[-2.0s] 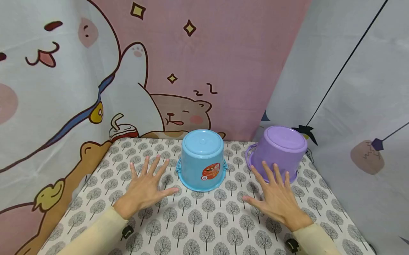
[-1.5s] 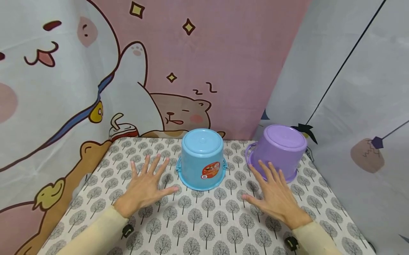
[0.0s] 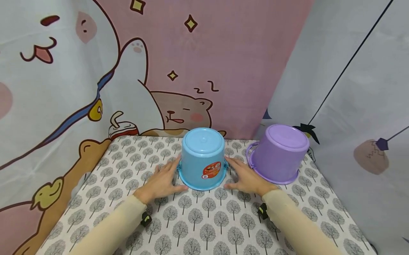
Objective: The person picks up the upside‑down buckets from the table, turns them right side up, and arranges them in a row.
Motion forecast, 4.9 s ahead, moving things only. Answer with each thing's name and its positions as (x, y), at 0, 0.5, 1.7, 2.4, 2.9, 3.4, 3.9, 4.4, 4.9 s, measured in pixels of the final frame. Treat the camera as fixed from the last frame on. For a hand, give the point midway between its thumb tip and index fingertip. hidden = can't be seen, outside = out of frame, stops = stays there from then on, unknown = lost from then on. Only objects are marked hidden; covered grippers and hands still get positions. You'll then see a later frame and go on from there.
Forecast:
light blue plastic bucket: (203, 159) (203, 159) (204, 156) (204, 151) (205, 144) (207, 138) (207, 138) (206, 143) (203, 148)
left hand: (188, 171) (189, 170) (190, 167) (188, 169) (187, 168) (186, 160) (184, 147) (184, 138) (180, 134)
right hand: (228, 171) (224, 170) (229, 168) (232, 169) (235, 167) (237, 160) (240, 149) (239, 142) (235, 135)

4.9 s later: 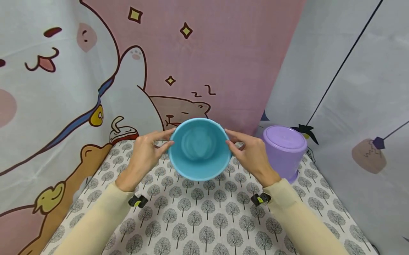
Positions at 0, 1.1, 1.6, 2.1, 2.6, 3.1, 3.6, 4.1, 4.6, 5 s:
light blue plastic bucket: (200, 149) (191, 152) (188, 153) stops
left hand: (178, 136) (172, 135) (170, 133) (168, 133) (166, 134) (163, 136) (170, 140) (189, 147) (217, 159) (235, 168)
right hand: (231, 136) (220, 134) (216, 133) (213, 133) (214, 134) (221, 139) (228, 146) (243, 156) (264, 165) (278, 169)

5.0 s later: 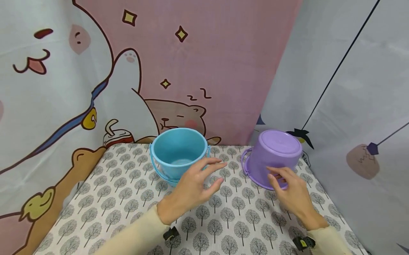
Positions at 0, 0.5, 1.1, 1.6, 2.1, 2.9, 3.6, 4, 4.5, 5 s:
purple plastic bucket: (274, 159) (274, 159) (274, 159) (274, 159) (274, 159) (274, 159) (271, 158) (268, 156) stops
left hand: (230, 173) (240, 174) (249, 173) (256, 170) (258, 168) (258, 167) (255, 165) (254, 163) (252, 163) (252, 172)
right hand: (274, 174) (293, 176) (301, 172) (296, 176) (293, 175) (290, 173) (287, 170) (288, 173) (293, 179) (295, 182)

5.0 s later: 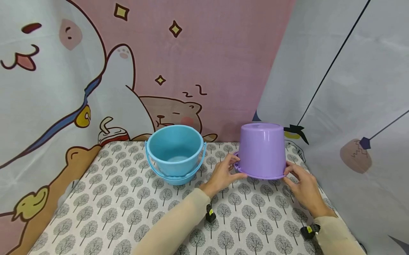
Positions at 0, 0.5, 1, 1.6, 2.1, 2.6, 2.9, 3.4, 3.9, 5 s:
purple plastic bucket: (261, 151) (261, 147) (262, 146) (262, 154) (262, 161) (263, 162) (263, 161) (263, 160) (262, 160) (258, 159)
left hand: (248, 168) (247, 170) (246, 162) (244, 154) (243, 148) (243, 142) (243, 139) (244, 137) (244, 135) (240, 134)
right hand: (290, 177) (292, 172) (294, 166) (296, 158) (297, 152) (297, 144) (296, 141) (292, 141) (290, 140) (285, 140)

